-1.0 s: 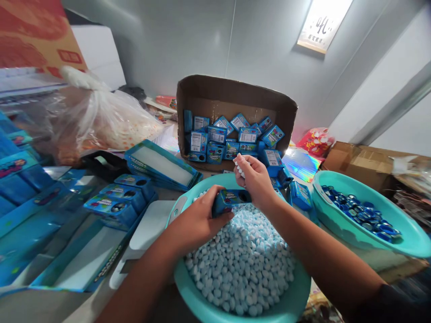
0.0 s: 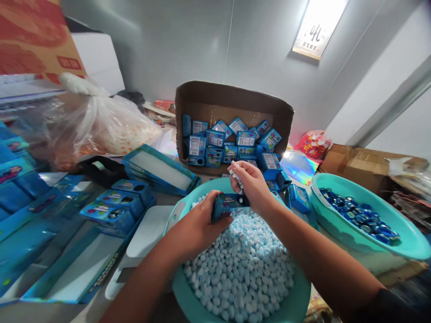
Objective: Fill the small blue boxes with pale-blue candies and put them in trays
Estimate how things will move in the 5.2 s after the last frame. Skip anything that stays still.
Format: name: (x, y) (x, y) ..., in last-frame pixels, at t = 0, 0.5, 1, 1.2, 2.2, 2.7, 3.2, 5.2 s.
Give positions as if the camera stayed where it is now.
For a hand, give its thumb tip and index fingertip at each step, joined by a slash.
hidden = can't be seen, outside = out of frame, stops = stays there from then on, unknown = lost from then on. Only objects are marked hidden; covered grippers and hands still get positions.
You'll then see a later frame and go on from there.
handful of pale-blue candies: (236, 178) (238, 181) (238, 182) (239, 184) (239, 186) (241, 187) (242, 189) hidden
right hand: (231, 161)/(231, 173) (232, 161)/(231, 175) (232, 163)/(231, 175) (232, 164)/(232, 176) (231, 165)/(230, 178) (236, 163)/(234, 176) (235, 164)/(234, 182) (232, 168)/(225, 177)

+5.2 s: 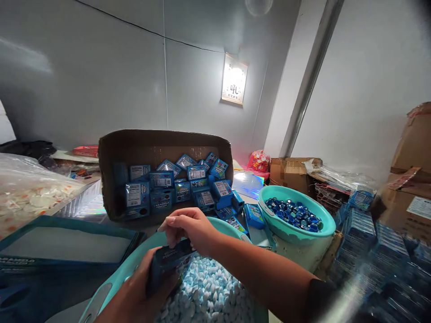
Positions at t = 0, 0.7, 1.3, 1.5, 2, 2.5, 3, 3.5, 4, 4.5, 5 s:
small blue candy box: (171, 263) (167, 262) (164, 262) (164, 262) (162, 261) (156, 261) (146, 258) (145, 258) (145, 258) (145, 260) (146, 256)
right hand: (166, 220)/(161, 231) (166, 218)/(162, 231) (163, 221)/(162, 234) (162, 221)/(162, 234) (166, 226)/(161, 233) (161, 233)/(155, 237) (162, 229)/(154, 230) (158, 230)/(156, 230) (160, 231)/(156, 235) (158, 232)/(156, 236) (161, 228)/(162, 221)

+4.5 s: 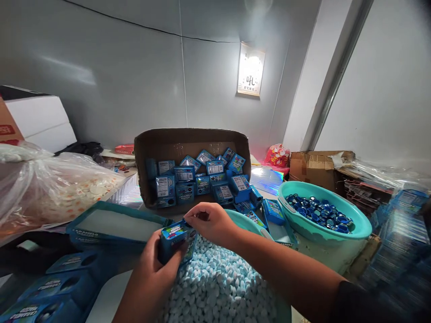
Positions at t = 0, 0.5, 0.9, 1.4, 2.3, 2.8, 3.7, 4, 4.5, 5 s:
small blue candy box: (176, 242) (176, 239) (179, 237) (107, 258) (111, 288) (106, 293) (109, 291) (54, 288) (183, 253) (183, 253)
handful of pale-blue candies: hidden hidden hidden hidden hidden hidden (177, 241) (157, 215) (184, 206) (184, 204)
left hand: (187, 238)/(178, 232) (186, 238)/(175, 228) (185, 239)/(176, 229) (112, 245)/(103, 243) (124, 260)/(106, 252) (71, 265)/(45, 259) (128, 280)/(119, 257) (86, 267)/(42, 263) (195, 239)/(183, 228) (192, 239)/(181, 229)
right hand: (185, 220)/(183, 223) (188, 217)/(187, 210) (188, 213)/(189, 213) (176, 299)/(172, 266) (186, 278)/(183, 276) (185, 265)/(181, 266) (170, 253)/(170, 255) (154, 227)/(154, 229) (174, 196)/(176, 199) (174, 195)/(176, 197)

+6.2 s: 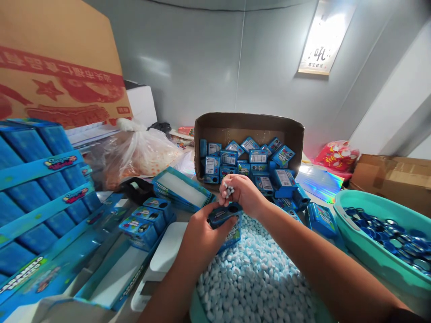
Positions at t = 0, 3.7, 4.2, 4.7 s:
small blue candy box: (226, 225) hidden (169, 232) (169, 232)

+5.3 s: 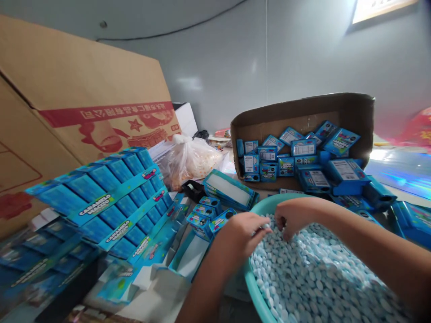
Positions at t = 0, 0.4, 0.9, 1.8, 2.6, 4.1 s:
left hand: (269, 233)/(271, 224) (228, 214)/(231, 212) (230, 213)/(231, 205) (311, 300)/(309, 279) (281, 250)/(291, 256) (229, 213)/(228, 211)
right hand: (288, 242)/(285, 237) (282, 245)/(286, 237) (279, 252)/(286, 240) (291, 236)/(284, 232) (285, 225)/(284, 223) (288, 228)/(283, 226)

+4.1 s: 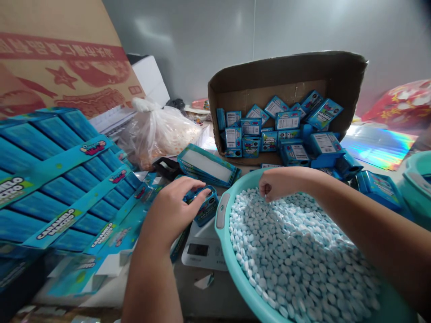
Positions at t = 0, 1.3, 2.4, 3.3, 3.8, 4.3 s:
left hand: (207, 191)/(206, 189) (263, 238)/(262, 240) (260, 240)/(262, 245) (259, 248)/(268, 243) (258, 250)/(270, 252) (257, 239)/(264, 242)
right hand: (269, 201)/(264, 200) (267, 213)/(253, 200) (267, 215)/(256, 206) (268, 212)/(258, 202) (268, 212)/(260, 203) (268, 208)/(261, 200)

